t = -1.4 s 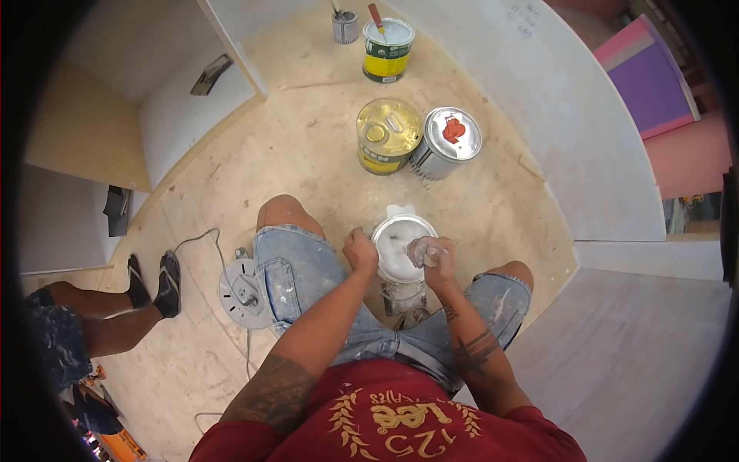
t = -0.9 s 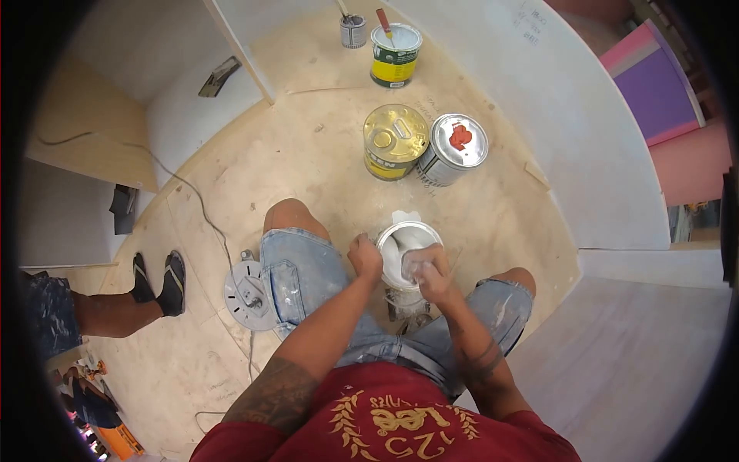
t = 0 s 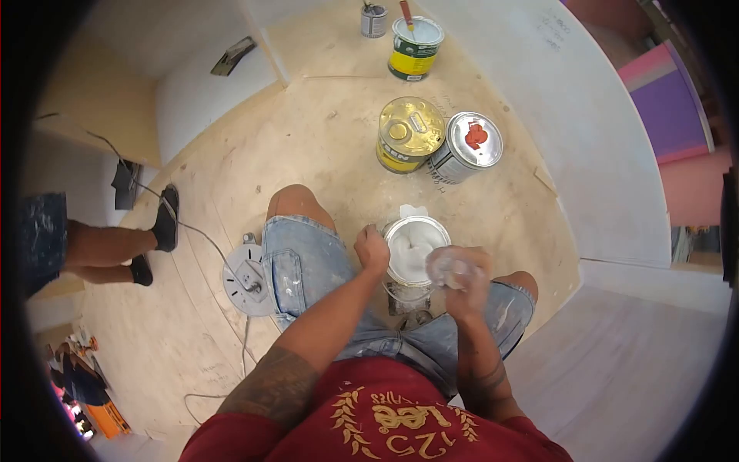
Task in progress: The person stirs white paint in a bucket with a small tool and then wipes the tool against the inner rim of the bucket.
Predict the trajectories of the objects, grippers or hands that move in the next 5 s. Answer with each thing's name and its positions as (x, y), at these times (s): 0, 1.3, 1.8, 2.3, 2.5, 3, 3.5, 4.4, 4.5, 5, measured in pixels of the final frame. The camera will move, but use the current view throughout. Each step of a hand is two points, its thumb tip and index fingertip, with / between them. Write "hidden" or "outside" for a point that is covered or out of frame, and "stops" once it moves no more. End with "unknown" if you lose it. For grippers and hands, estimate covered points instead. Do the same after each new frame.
small paint-covered stirring tool: (443, 266) (453, 266) (439, 247) (425, 246) (455, 256) (455, 254) (435, 247) (427, 247) (430, 249) (449, 260)
right hand: (450, 259)/(435, 265) (466, 254)/(443, 262) (460, 245)/(440, 256) (453, 239)/(435, 246) (474, 237)/(449, 250) (467, 247)/(455, 245) (453, 236)/(442, 232) (445, 231)/(437, 229) (452, 233)/(443, 232) (462, 251)/(441, 259)

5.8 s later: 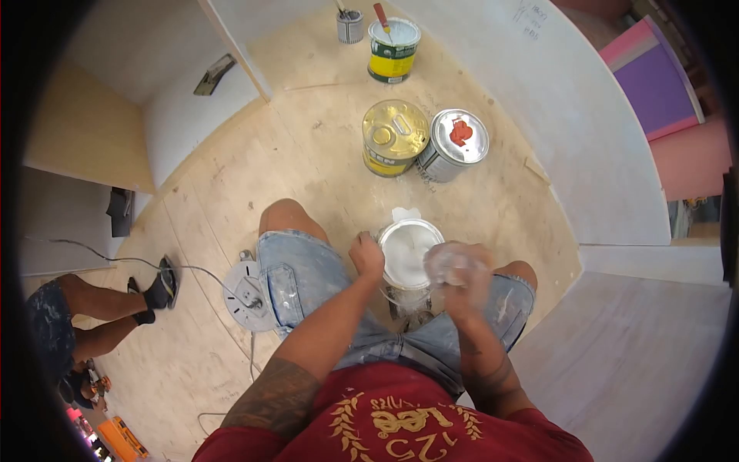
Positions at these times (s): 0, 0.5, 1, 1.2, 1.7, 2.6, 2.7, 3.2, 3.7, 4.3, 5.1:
small paint-covered stirring tool: (442, 268) (447, 257) (428, 246) (423, 251) (432, 254) (444, 253) (432, 242) (418, 246) (417, 248) (439, 246) (438, 246)
right hand: (442, 247)/(428, 250) (461, 242)/(445, 242) (451, 225)/(436, 229) (449, 221)/(437, 224) (438, 229)/(432, 227) (461, 224)/(447, 231) (451, 225)/(439, 230) (437, 231)/(429, 232) (437, 227)/(430, 227) (455, 217)/(440, 225) (459, 214)/(440, 220)

